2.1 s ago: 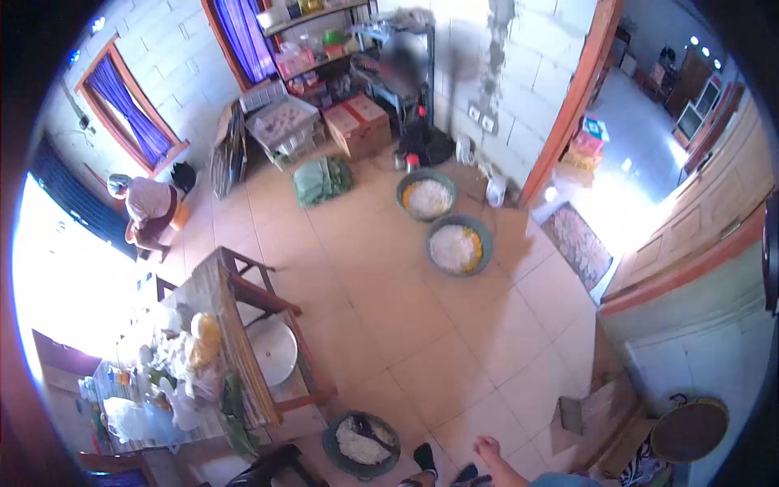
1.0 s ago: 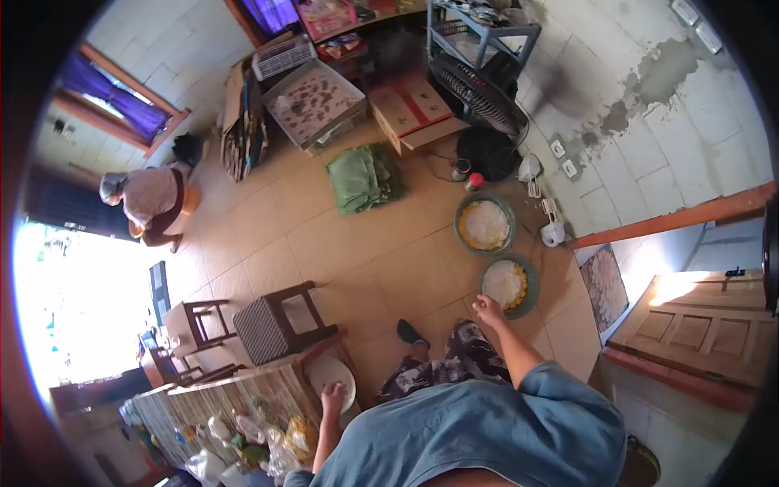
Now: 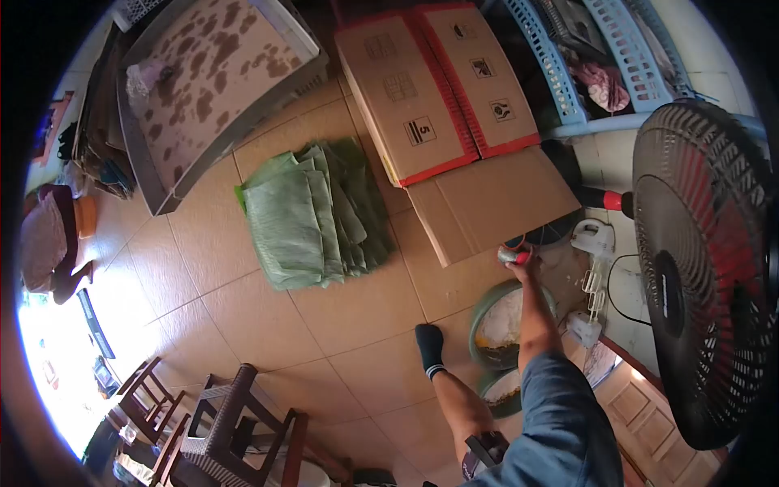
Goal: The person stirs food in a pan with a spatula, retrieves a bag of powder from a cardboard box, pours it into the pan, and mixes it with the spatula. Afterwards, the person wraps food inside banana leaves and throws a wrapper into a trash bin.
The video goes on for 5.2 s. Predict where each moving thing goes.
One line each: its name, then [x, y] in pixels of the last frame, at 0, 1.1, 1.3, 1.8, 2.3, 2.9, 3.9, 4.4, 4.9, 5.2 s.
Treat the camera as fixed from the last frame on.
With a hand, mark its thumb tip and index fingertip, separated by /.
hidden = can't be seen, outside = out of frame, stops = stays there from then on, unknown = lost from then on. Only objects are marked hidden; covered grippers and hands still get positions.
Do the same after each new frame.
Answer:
steel grinder with red lid: [515, 254] outside hidden hidden hidden hidden hidden hidden hidden hidden

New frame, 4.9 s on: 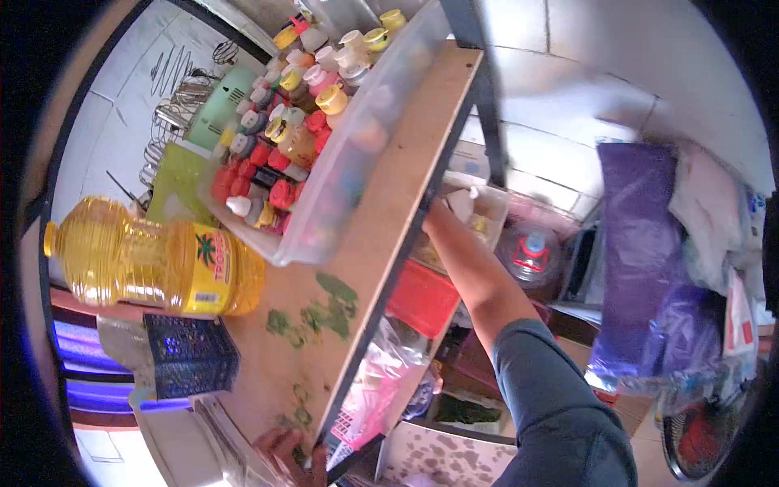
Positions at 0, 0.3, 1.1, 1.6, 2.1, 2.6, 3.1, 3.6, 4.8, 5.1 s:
left hand: [322, 448]/[292, 436] [322, 443]/[291, 431] [320, 459]/[295, 449] outside outside unknown
right hand: [393, 183]/[410, 158] [401, 183]/[411, 162] [485, 452]/[482, 444] outside unknown

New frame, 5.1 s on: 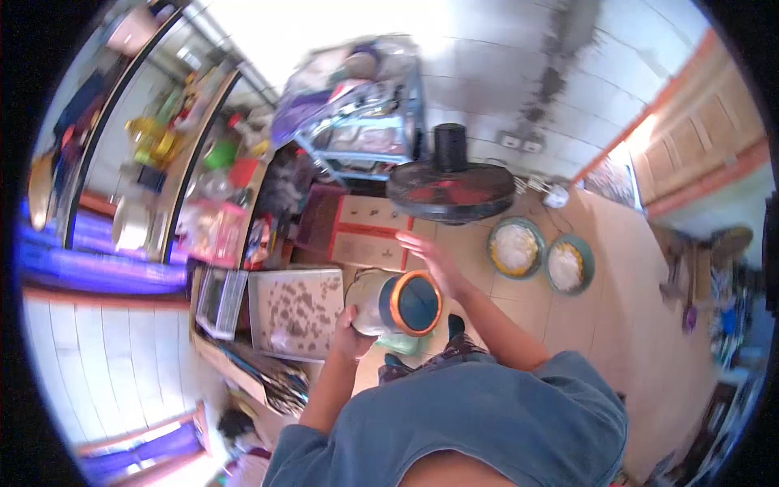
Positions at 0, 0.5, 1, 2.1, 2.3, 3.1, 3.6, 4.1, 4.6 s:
steel grinder with blue and orange lid: [392, 303] [238, 347] [176, 338] [248, 207] [250, 176] hidden hidden hidden hidden
left hand: [349, 308]/[374, 291] [231, 365]/[199, 349] [169, 366]/[152, 362] [222, 207]/[217, 181] [195, 180]/[188, 164] stops
right hand: [414, 254]/[400, 253] [265, 346]/[262, 339] [229, 367]/[232, 360] [245, 173]/[244, 185] [242, 152]/[255, 151] [223, 129]/[228, 120] [226, 128]/[228, 123] [227, 125]/[228, 122] [233, 187]/[238, 189]

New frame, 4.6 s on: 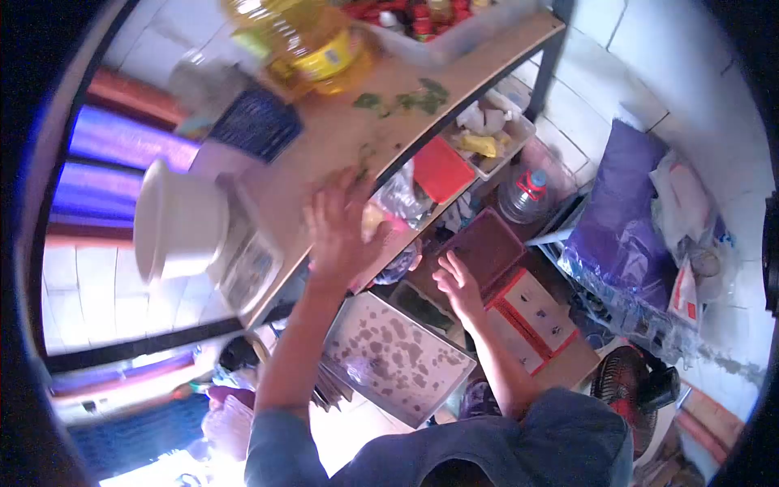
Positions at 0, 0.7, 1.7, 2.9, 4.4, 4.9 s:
cardboard box with red tape: [533, 323] [533, 323] [533, 323] [533, 323] [525, 339] [518, 344]
left hand: [390, 228]/[375, 183] [316, 421]/[326, 411] [358, 416]/[361, 411] [345, 457]/[344, 452] [498, 388]/[494, 374] [498, 383]/[483, 372]
right hand: [450, 267]/[447, 255] outside [294, 289]/[300, 287] [483, 459]/[484, 450] [525, 373]/[528, 375] [510, 365]/[508, 366]

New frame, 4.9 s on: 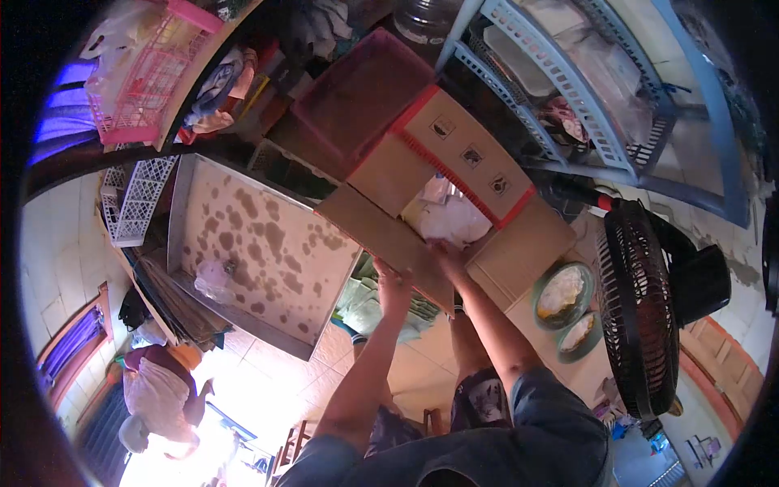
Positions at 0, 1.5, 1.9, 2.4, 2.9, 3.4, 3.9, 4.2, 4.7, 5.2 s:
cardboard box with red tape: [441, 207] [443, 201] [444, 200] [442, 193] [426, 185] [425, 181] [418, 182] [422, 188] [421, 213] [418, 190]
pack of clear plastic bags: [436, 195] [436, 195] [436, 195] [436, 195] [435, 170] [460, 205] [441, 222] stops
colorful printed packet: hidden hidden hidden hidden [425, 137] [425, 137] [444, 168] [453, 190] hidden hidden
left hand: [410, 269]/[380, 251] [402, 264]/[368, 242] [414, 240]/[412, 234] [418, 225]/[391, 191] [370, 185]/[336, 144] [365, 185]/[332, 147] [363, 185]/[331, 148] [364, 181]/[333, 148] [356, 184]/[333, 155] [350, 184]/[328, 156]
right hand: [432, 241]/[428, 244] [494, 172]/[495, 164] [515, 187]/[518, 176] [503, 172]/[502, 163] [457, 167]/[468, 145] [465, 174]/[475, 150] [450, 184]/[452, 163] [461, 206]/[453, 183] [429, 158]/[421, 145] [442, 174]/[435, 161]

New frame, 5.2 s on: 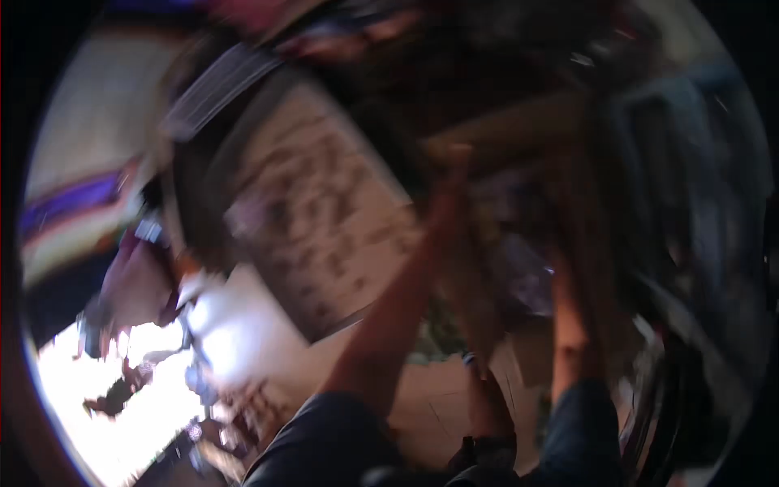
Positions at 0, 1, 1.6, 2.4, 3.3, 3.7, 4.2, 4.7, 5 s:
cardboard box with red tape: [517, 237] [514, 234] [522, 239] [506, 286] [548, 317] [548, 317] hidden hidden hidden
bag of white powder: hidden hidden hidden [553, 284] outside outside outside outside outside
left hand: [462, 197]/[457, 155] [468, 201]/[459, 146] [455, 209]/[455, 154] [440, 337]/[438, 294] unknown
right hand: [544, 231]/[543, 215] [510, 220]/[527, 201] [511, 222]/[528, 206] [565, 264]/[569, 240] unknown

